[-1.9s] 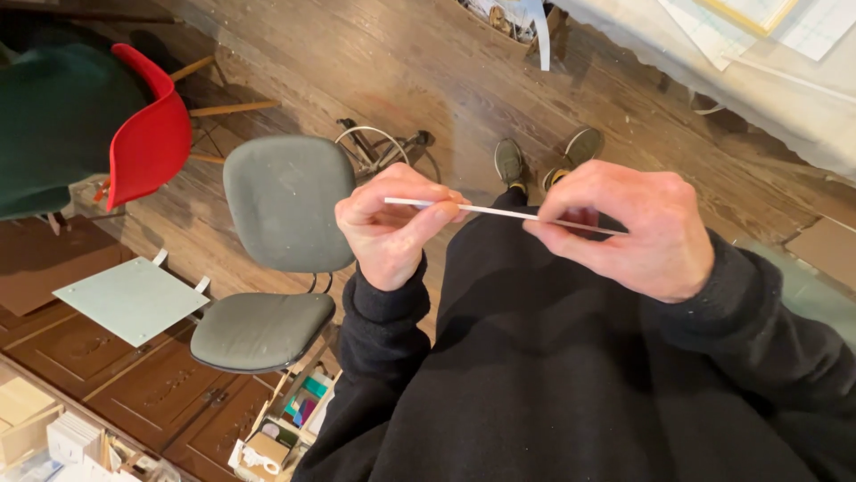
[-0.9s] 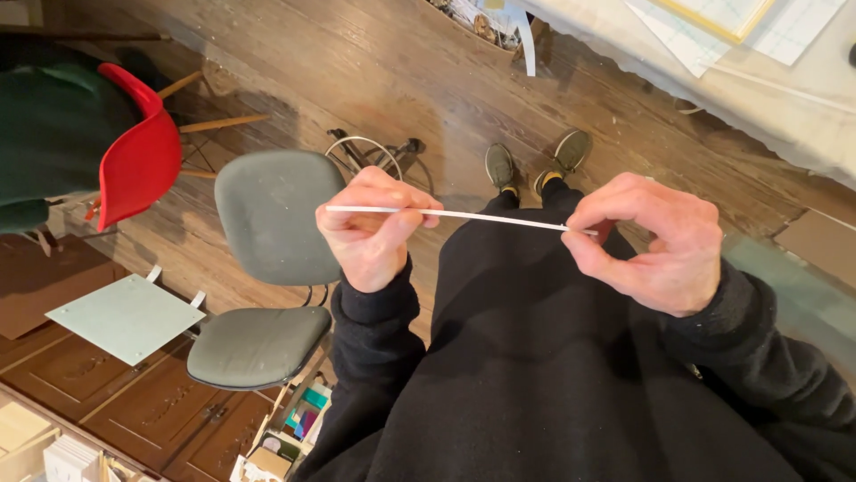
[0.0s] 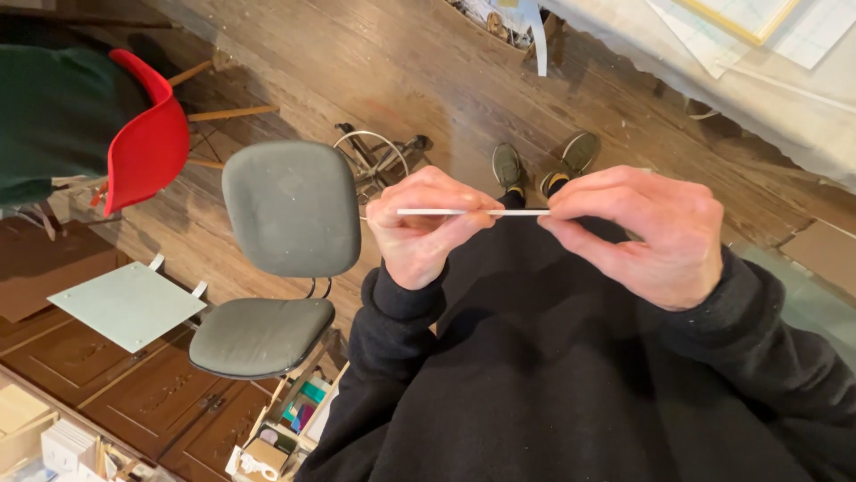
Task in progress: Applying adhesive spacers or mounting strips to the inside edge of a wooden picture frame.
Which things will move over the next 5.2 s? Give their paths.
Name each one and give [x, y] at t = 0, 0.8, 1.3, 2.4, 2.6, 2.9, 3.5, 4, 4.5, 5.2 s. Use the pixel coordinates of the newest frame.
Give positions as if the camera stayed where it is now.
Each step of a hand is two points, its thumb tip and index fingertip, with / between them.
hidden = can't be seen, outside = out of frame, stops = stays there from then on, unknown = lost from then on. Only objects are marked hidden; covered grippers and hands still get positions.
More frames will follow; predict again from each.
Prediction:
thin white spacer strip: [511, 212] [550, 213] [515, 189] [774, 141] [801, 148] [822, 131] [804, 62] [774, 11] outside outside
left hand: [485, 216]/[473, 205] [419, 180]/[419, 184] [465, 177]/[470, 170] [711, 179]/[743, 145] [782, 102]/[802, 70] [813, 114]/[833, 86] [759, 44]/[764, 31] [693, 11]/[690, 3] outside outside
right hand: [547, 220]/[558, 204] [560, 217]/[573, 200] [629, 213]/[632, 195] [769, 158]/[760, 143] [793, 168]/[793, 146] [814, 155]/[819, 130] [819, 91]/[830, 62] [845, 37]/[855, 20] [823, 10]/outside [804, 4]/outside

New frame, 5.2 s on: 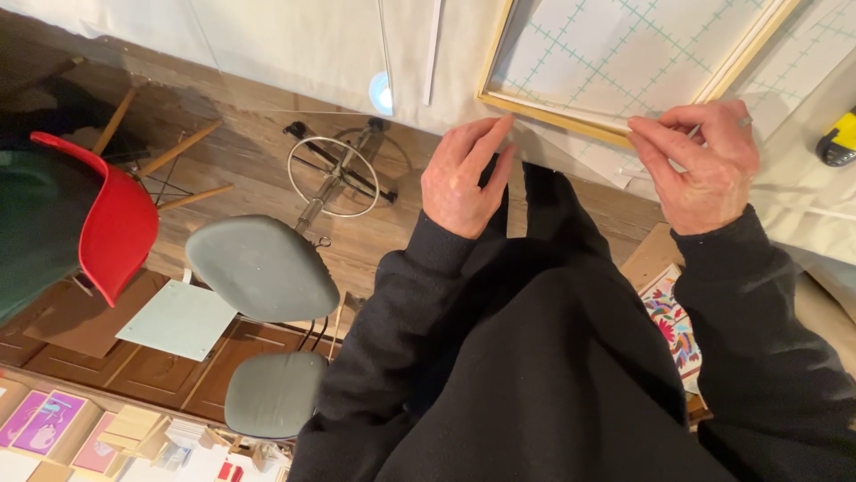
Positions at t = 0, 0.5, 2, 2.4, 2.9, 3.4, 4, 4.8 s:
thin white spacer strip: [578, 120] [609, 128] [613, 131] [604, 126] [598, 121] [599, 123] [599, 128] [567, 113]
left hand: [507, 149]/[509, 113] [584, 139]/[608, 119] [578, 140]/[601, 122] [565, 132]/[588, 113] [569, 122]/[576, 114] [566, 120]/[565, 117] [567, 118]/[565, 114] [453, 84]/[477, 63]
right hand: [635, 135]/[635, 125] [633, 139]/[636, 126] [648, 165]/[670, 142] [649, 163]/[669, 139] [650, 164]/[668, 139] [647, 160]/[668, 141] [641, 161]/[661, 143] [651, 145]/[653, 129]

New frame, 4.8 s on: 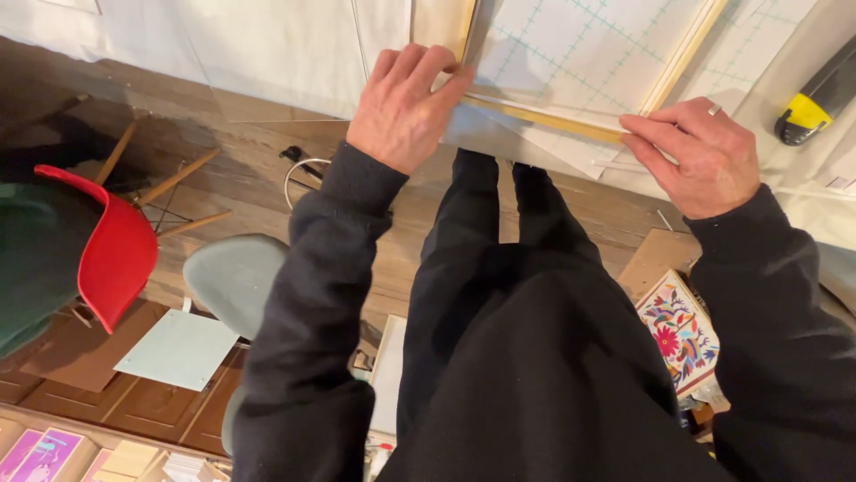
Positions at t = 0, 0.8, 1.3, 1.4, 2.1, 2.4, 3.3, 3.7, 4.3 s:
thin white spacer strip: [548, 112] [551, 112] [550, 99] [549, 105] [509, 97] [515, 99] [552, 167] [597, 194] [556, 203]
left hand: [440, 91]/[461, 70] [447, 89]/[462, 71] [447, 89]/[459, 72] [448, 90]/[459, 72] [446, 92]/[461, 74] [452, 93]/[457, 74] [546, 173]/[569, 157] [595, 226]/[626, 207] [621, 221]/[651, 199]
right hand: [630, 139]/[631, 124] [629, 137]/[632, 124] [632, 144]/[628, 127] [629, 140]/[625, 121] [525, 109]/[516, 88] [535, 114]/[522, 92] [513, 209]/[509, 191] unknown

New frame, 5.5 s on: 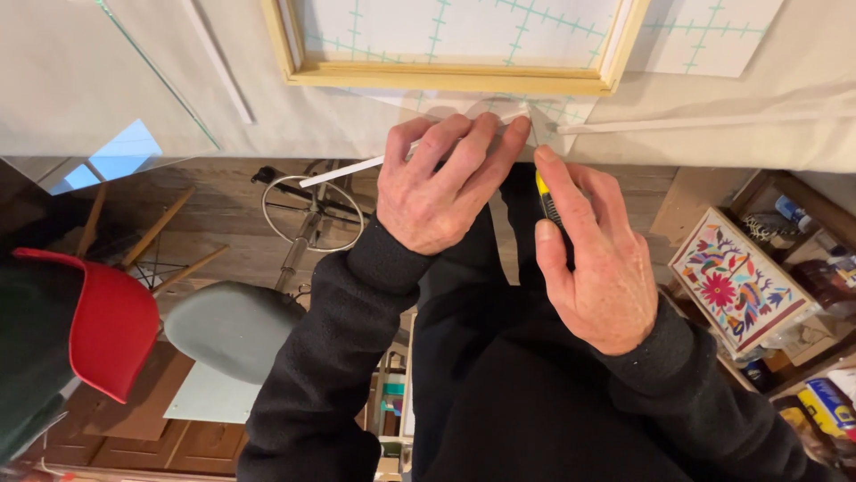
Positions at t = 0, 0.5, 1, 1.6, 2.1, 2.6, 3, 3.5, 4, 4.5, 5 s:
yellow and black utility knife: [551, 208] [551, 199] [542, 203] [536, 199] [539, 204] [542, 208] [542, 203] [538, 199] [536, 204] [556, 228] outside
left hand: [485, 163]/[519, 114] [487, 160]/[519, 111] [479, 164]/[510, 111] [479, 160]/[509, 110] [482, 160]/[509, 108] [476, 158]/[509, 107] [482, 159]/[506, 110] [476, 158]/[509, 111] [476, 158]/[508, 110] [476, 158]/[495, 118] [480, 165]/[504, 130]
right hand: [546, 225]/[546, 152] [544, 221]/[545, 144] [539, 221]/[537, 149] [536, 218]/[536, 147] [539, 220]/[539, 150] [542, 228]/[544, 158] [540, 221]/[542, 151] [537, 218]/[539, 148] [537, 225]/[538, 155] [561, 247]/[570, 176] outside

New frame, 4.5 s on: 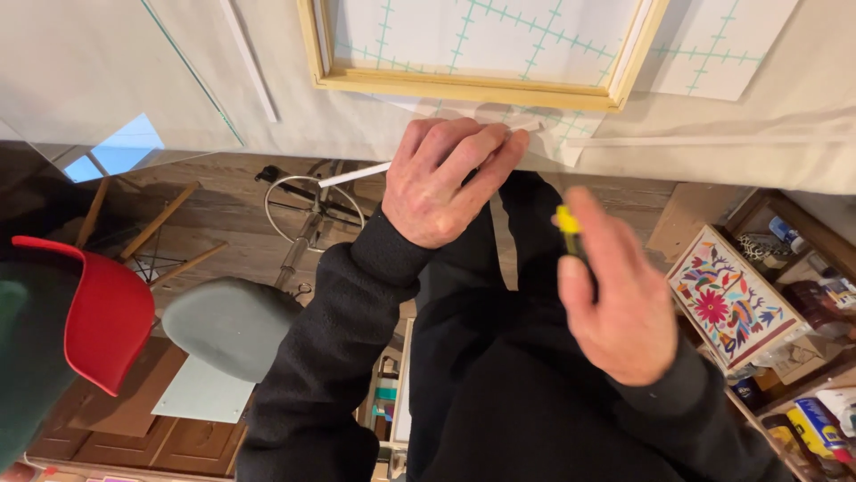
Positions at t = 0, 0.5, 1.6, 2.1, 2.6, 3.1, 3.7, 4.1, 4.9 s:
thin white spacer strip: [428, 155] [439, 168] [473, 95] [459, 88] [438, 71] [461, 83] [408, 78] [405, 83] [404, 70]
yellow and black utility knife: [571, 238] outside hidden hidden hidden hidden hidden hidden hidden
left hand: [497, 167]/[520, 130] [503, 174]/[531, 142] [442, 167]/[447, 125] [413, 152]/[408, 103] [486, 98]/[497, 44] [338, 93]/[277, 30] [262, 73]/[262, 41] [273, 68]/[268, 58] [342, 92]/[335, 46]
right hand: [575, 256]/[588, 189] [825, 33]/outside [626, 119]/[617, 96] [604, 106]/[594, 87] [561, 70]/[551, 57] [566, 89]/[554, 73] [544, 93]/[525, 67] [479, 94]/[451, 68] [466, 92]/[445, 60]

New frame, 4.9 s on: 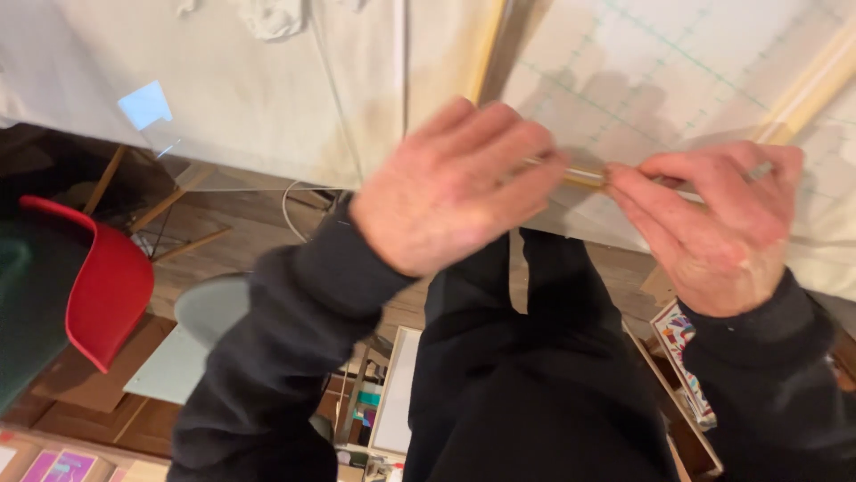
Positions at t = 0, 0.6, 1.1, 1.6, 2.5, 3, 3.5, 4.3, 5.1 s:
thin white spacer strip: [588, 173] [629, 169] [625, 169] [625, 169] [613, 165] [600, 165] [596, 166] [589, 163] [601, 161]
left hand: [534, 186]/[551, 153] [576, 185]/[611, 163] [587, 178]/[614, 159] [584, 181]/[617, 161] [518, 166]/[533, 143] [500, 162]/[526, 141] [510, 162]/[518, 148] [509, 170]/[524, 150] [503, 162]/[505, 127]
right hand: [623, 191]/[621, 166] [695, 215]/[742, 188] [699, 213]/[731, 185] [703, 213]/[721, 194] [684, 223]/[697, 183] [631, 196]/[637, 178] [628, 193]/[621, 167] [568, 180]/[565, 151] [671, 203]/[686, 179]

